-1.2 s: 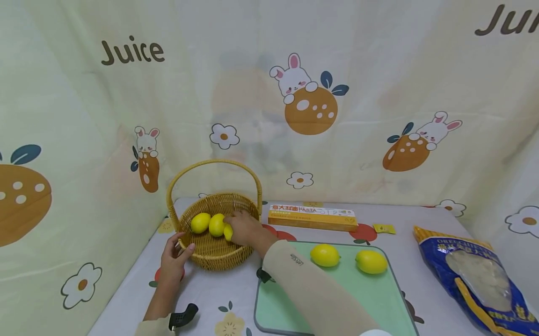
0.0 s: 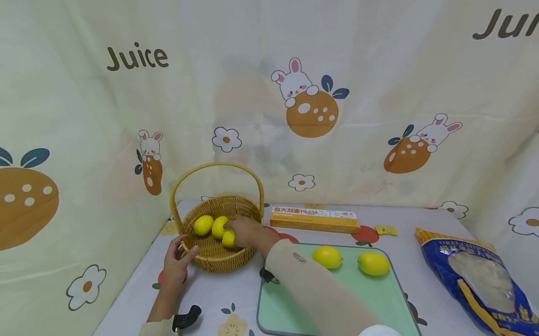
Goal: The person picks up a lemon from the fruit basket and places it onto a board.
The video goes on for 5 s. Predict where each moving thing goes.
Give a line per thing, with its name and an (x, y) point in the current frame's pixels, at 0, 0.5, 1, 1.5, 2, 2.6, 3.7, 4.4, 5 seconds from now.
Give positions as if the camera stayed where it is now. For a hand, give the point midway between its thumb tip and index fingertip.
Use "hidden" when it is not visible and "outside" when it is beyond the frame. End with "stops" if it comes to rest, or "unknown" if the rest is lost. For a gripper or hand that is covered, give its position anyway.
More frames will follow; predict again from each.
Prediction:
yellow lemon: (229, 239) (231, 236) (232, 234) (239, 233) (246, 235) (254, 248) (275, 276) (283, 292) (282, 300)
right hand: (238, 232) (240, 233) (242, 232) (246, 231) (253, 232) (260, 244) (280, 273) (286, 289) (286, 296)

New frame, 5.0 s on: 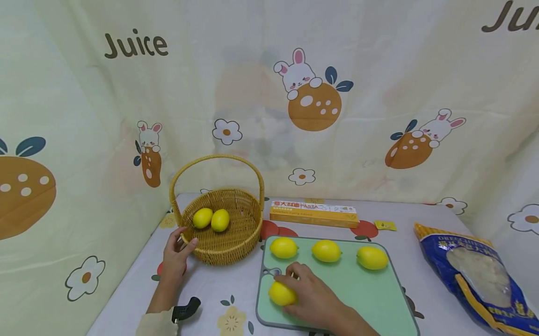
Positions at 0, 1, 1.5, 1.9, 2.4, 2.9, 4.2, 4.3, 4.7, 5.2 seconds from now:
yellow lemon: (282, 293) (283, 295) (284, 295) (284, 291) (284, 286) (277, 292) (278, 279) stops
right hand: (286, 289) (286, 292) (285, 292) (286, 288) (283, 282) (275, 287) (276, 277) (277, 277) (270, 270) (250, 243)

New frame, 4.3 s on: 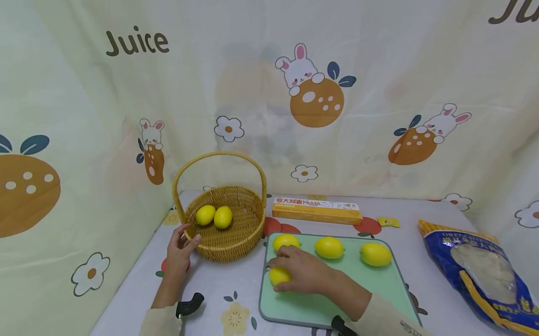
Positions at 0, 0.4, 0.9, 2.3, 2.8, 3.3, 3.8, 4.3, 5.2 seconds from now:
yellow lemon: (223, 217) (223, 217) (223, 217) (220, 218) (220, 220) (223, 230) (224, 232) (226, 229) (252, 220)
right hand: (280, 274) (273, 266) (253, 240) (228, 223) (231, 223) (230, 225) (230, 226) (235, 224) (257, 220)

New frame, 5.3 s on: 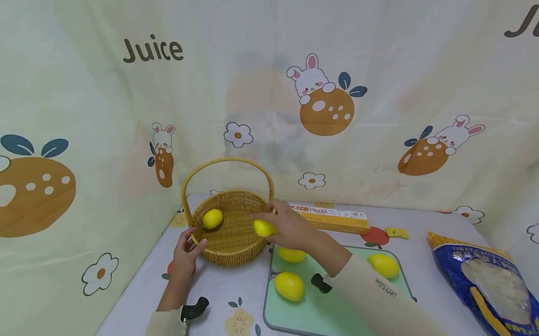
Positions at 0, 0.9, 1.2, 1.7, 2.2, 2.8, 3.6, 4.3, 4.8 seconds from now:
yellow lemon: (264, 227) (318, 261) (330, 272) (338, 287) (341, 297) stops
right hand: (269, 227) (319, 262) (331, 272) (336, 286) (339, 295) (339, 296) (339, 295) (338, 295) (322, 283)

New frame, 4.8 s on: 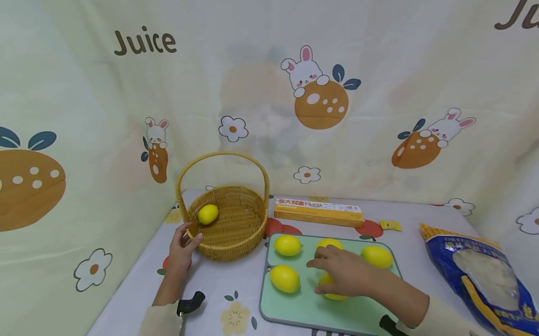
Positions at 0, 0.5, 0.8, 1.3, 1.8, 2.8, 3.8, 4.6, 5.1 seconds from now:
yellow lemon: (208, 214) (208, 214) (208, 214) (208, 214) (208, 214) (207, 214) (204, 233) (210, 231) (219, 226)
right hand: (318, 276) (277, 255) (258, 243) (240, 233) (229, 223) (219, 219) (218, 230) (217, 230) (228, 226)

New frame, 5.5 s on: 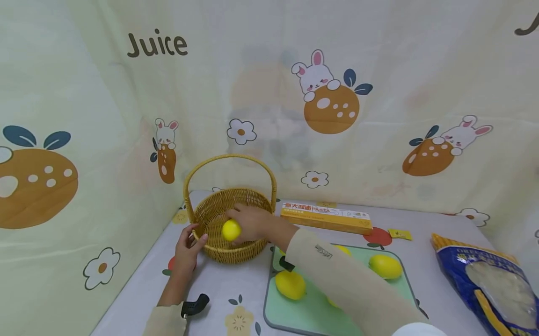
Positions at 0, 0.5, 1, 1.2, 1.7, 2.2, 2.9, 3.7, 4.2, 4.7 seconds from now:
yellow lemon: (232, 230) (242, 231) (254, 237) (264, 239) (294, 246) (321, 249) (361, 267) (393, 296) (398, 304) (396, 304)
right hand: (240, 229) (251, 231) (263, 237) (272, 238) (300, 245) (324, 250) (359, 266) (389, 293) (394, 301) (393, 301)

